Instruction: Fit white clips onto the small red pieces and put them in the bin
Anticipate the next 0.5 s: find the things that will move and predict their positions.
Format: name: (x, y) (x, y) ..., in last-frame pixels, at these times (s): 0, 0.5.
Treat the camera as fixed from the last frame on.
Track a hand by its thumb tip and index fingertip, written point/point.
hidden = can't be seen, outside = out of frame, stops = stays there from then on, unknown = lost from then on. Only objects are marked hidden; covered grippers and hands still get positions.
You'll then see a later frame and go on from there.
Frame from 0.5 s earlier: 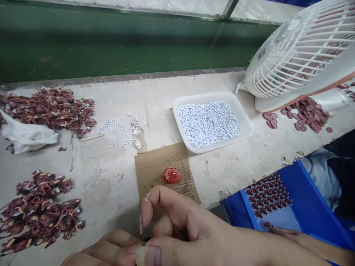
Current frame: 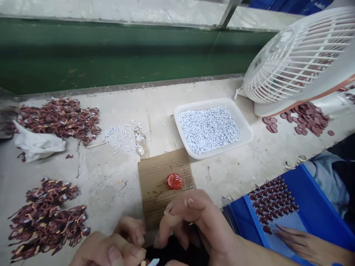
right hand: outside/(168, 209) (148, 87)/(149, 77)

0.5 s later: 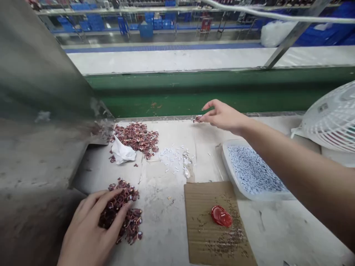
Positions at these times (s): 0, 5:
small dark red piece: (197, 119) (303, 118)

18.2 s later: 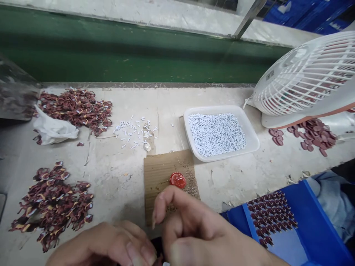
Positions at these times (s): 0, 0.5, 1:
right hand: outside/(159, 226) (235, 148)/(228, 151) (216, 132)/(211, 131)

